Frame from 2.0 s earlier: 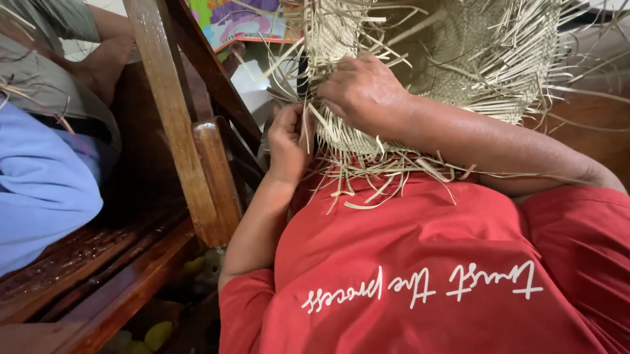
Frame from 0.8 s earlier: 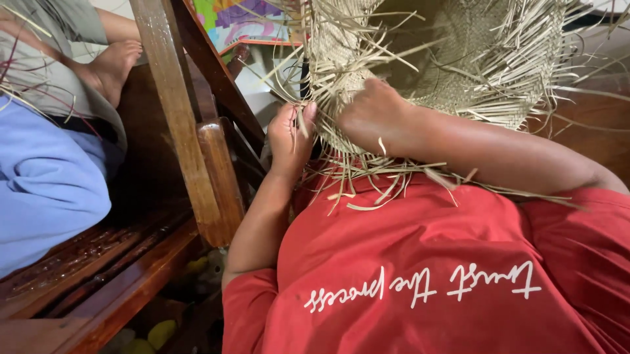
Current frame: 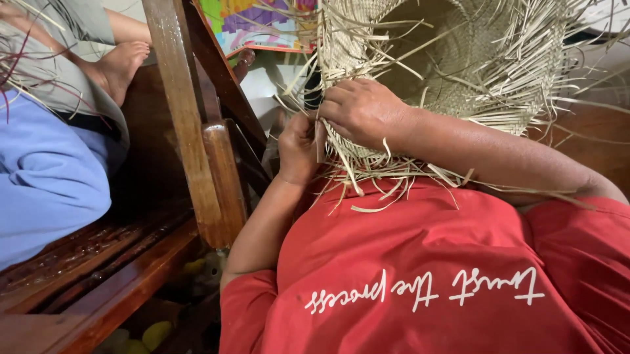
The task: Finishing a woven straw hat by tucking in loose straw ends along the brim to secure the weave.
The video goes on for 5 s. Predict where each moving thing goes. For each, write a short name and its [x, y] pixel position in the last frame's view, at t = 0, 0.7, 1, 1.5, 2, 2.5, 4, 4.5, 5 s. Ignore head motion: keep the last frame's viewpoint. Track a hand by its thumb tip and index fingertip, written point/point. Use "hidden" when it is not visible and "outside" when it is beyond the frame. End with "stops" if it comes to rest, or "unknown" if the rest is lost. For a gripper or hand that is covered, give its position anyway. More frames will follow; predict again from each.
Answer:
left hand: [321, 121]/[318, 120] [307, 108]/[305, 124] [314, 126]/[313, 133] [316, 120]/[315, 132] [201, 104]/[235, 130] [177, 108]/[217, 118] [218, 106]/[184, 99] stops
right hand: [331, 118]/[326, 109] [327, 144]/[310, 141] [326, 153]/[310, 148] [329, 131]/[328, 127] [331, 137]/[332, 132] [335, 134]/[336, 132] stops

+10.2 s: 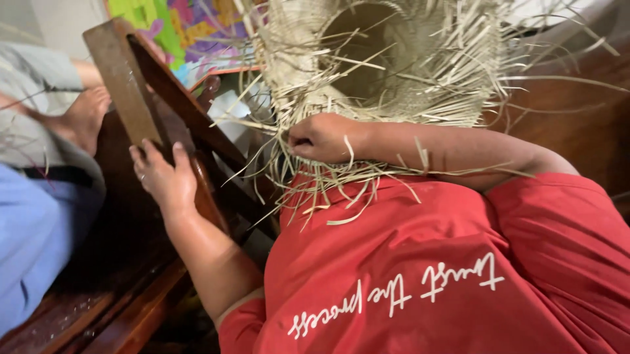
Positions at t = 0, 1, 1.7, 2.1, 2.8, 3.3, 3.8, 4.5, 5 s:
woven straw hat: [376, 59] [372, 57] [377, 82] [375, 82] [375, 70] [375, 54] [347, 53] [350, 56] [360, 60]
left hand: [182, 146]/[147, 141] [181, 144]/[146, 140] [239, 144]/[242, 148] [278, 155]/[271, 149] [288, 143]/[278, 141] [271, 157]/[272, 147] [295, 151]/[271, 152] [275, 157]/[272, 152] [270, 139]/[275, 131]
right hand: [295, 155]/[297, 149] [294, 154]/[296, 151] [292, 162]/[296, 160] [296, 159]/[299, 160] [299, 159]/[300, 155] [291, 152]/[290, 151] [291, 162]/[292, 161] [297, 175]/[293, 170] [302, 145]/[303, 146]

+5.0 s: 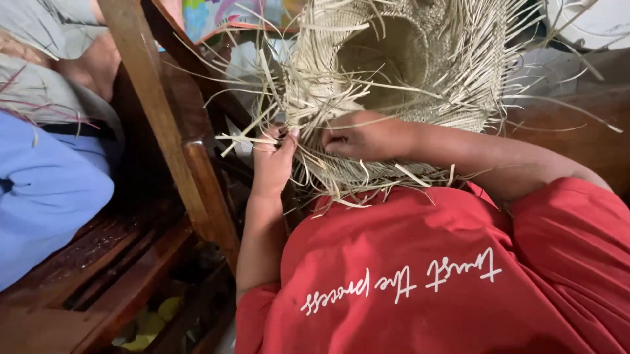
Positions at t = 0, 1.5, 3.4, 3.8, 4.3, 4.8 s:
woven straw hat: [394, 71] [378, 67] [386, 75] [385, 69] [388, 67] [377, 56]
left hand: [296, 136]/[301, 128] [311, 141]/[308, 136] [308, 143]/[308, 145] [306, 140]/[307, 144] [309, 144]/[314, 150] [311, 137]/[314, 145]
right hand: [329, 150]/[329, 149] [368, 131]/[370, 123] [367, 108]/[379, 107] [368, 115]/[369, 103] [371, 115]/[366, 112] [351, 149]/[345, 143]

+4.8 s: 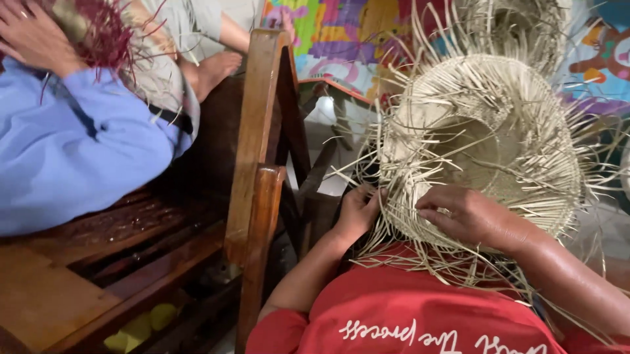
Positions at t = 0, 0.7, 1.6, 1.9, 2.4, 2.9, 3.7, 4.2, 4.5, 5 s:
woven straw hat: [474, 152] [482, 156] [469, 167] [471, 168] [473, 173] [474, 166] [482, 156] [478, 161] [477, 165] [479, 169]
left hand: [384, 194]/[383, 202] [366, 167]/[369, 177] [364, 260]/[376, 233] [392, 210]/[385, 199] [378, 198]/[379, 201] [377, 203]/[383, 203] [381, 205]/[385, 206] [381, 206]/[381, 207] [381, 209]/[383, 210] [391, 204]/[391, 195]
right hand: [426, 217]/[420, 210] [419, 220]/[422, 219] [407, 219]/[412, 221] [405, 218]/[412, 222] [407, 217]/[410, 218] [435, 202]/[424, 193] [395, 195]/[399, 194] [427, 182]/[417, 170] [403, 205]/[397, 196] [395, 204]/[388, 197]

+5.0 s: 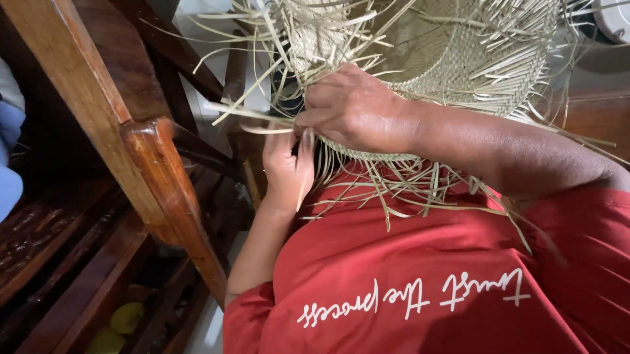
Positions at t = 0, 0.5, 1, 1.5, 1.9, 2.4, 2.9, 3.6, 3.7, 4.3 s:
left hand: [313, 131]/[309, 118] [303, 127]/[310, 129] [305, 128]/[305, 122] [308, 128]/[312, 125] [305, 121]/[308, 118] [309, 127]/[310, 122] [313, 127]/[314, 130] [315, 129]/[310, 128] [309, 124]/[311, 126] [316, 127]/[311, 134]
right hand: [318, 127]/[306, 122] [343, 129]/[324, 124] [312, 122]/[307, 115] [313, 126]/[305, 120] [341, 128]/[331, 122] [318, 113]/[309, 102] [334, 115]/[337, 108] [328, 134]/[337, 134] [336, 144]/[349, 142] [338, 126]/[325, 116]

